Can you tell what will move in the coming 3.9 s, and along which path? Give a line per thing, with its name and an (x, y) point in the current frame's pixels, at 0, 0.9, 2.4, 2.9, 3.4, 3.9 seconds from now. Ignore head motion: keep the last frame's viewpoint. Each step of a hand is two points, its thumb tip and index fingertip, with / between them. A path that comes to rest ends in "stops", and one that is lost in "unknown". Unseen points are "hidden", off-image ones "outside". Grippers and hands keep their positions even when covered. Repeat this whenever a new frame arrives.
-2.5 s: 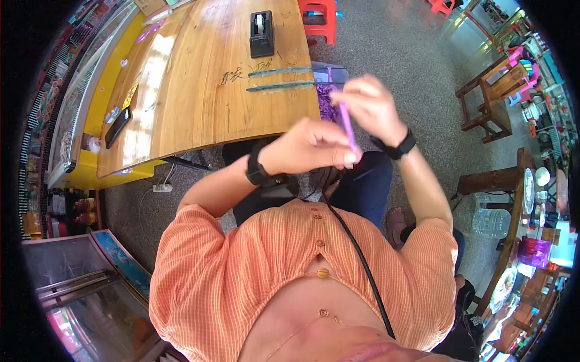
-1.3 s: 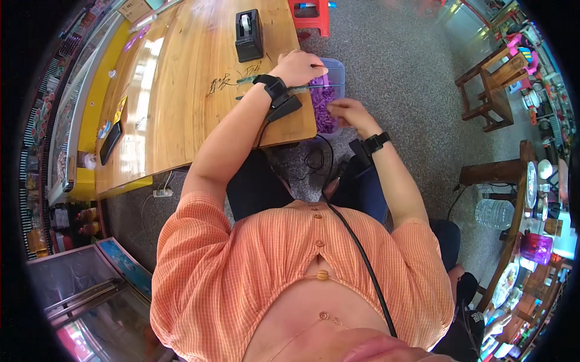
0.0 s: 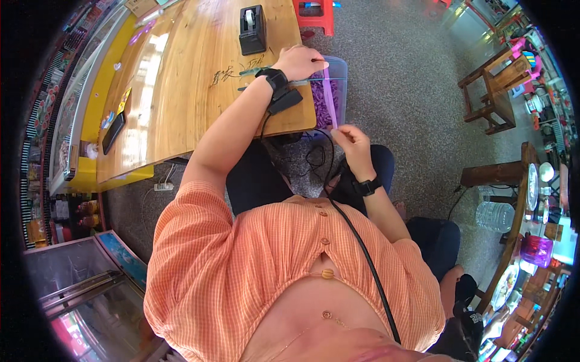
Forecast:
purple ribbon strip: (329, 97) (329, 54) (327, 74) (328, 71) (326, 72) (332, 71)
left hand: (325, 65)/(320, 62) (316, 50)/(317, 51) (324, 63)/(322, 62) (323, 66)/(314, 75) (333, 77)/(331, 90) (335, 88)/(335, 97)
right hand: (338, 131)/(336, 128) (327, 45)/(326, 31) (327, 87)/(322, 87) (331, 85)/(324, 90) (335, 79)/(333, 88) (257, 25)/(264, 28)

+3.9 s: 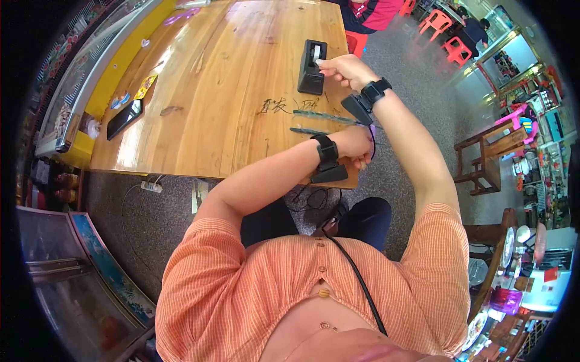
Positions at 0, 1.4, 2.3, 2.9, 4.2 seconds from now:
left hand: (371, 151)/(368, 159) (373, 155)/(361, 161) (371, 157)/(366, 152) (370, 156)/(365, 147) (373, 155)/(368, 153)
right hand: (318, 65)/(321, 69) (372, 119)/(373, 122) (375, 134)/(380, 128) (367, 135)/(366, 134) (352, 148)/(346, 142)

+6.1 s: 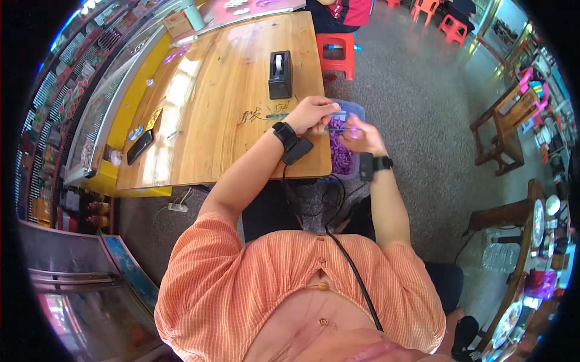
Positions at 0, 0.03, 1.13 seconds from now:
right hand: (355, 115)/(350, 118) (362, 117)/(357, 121) (315, 166)/(312, 160)

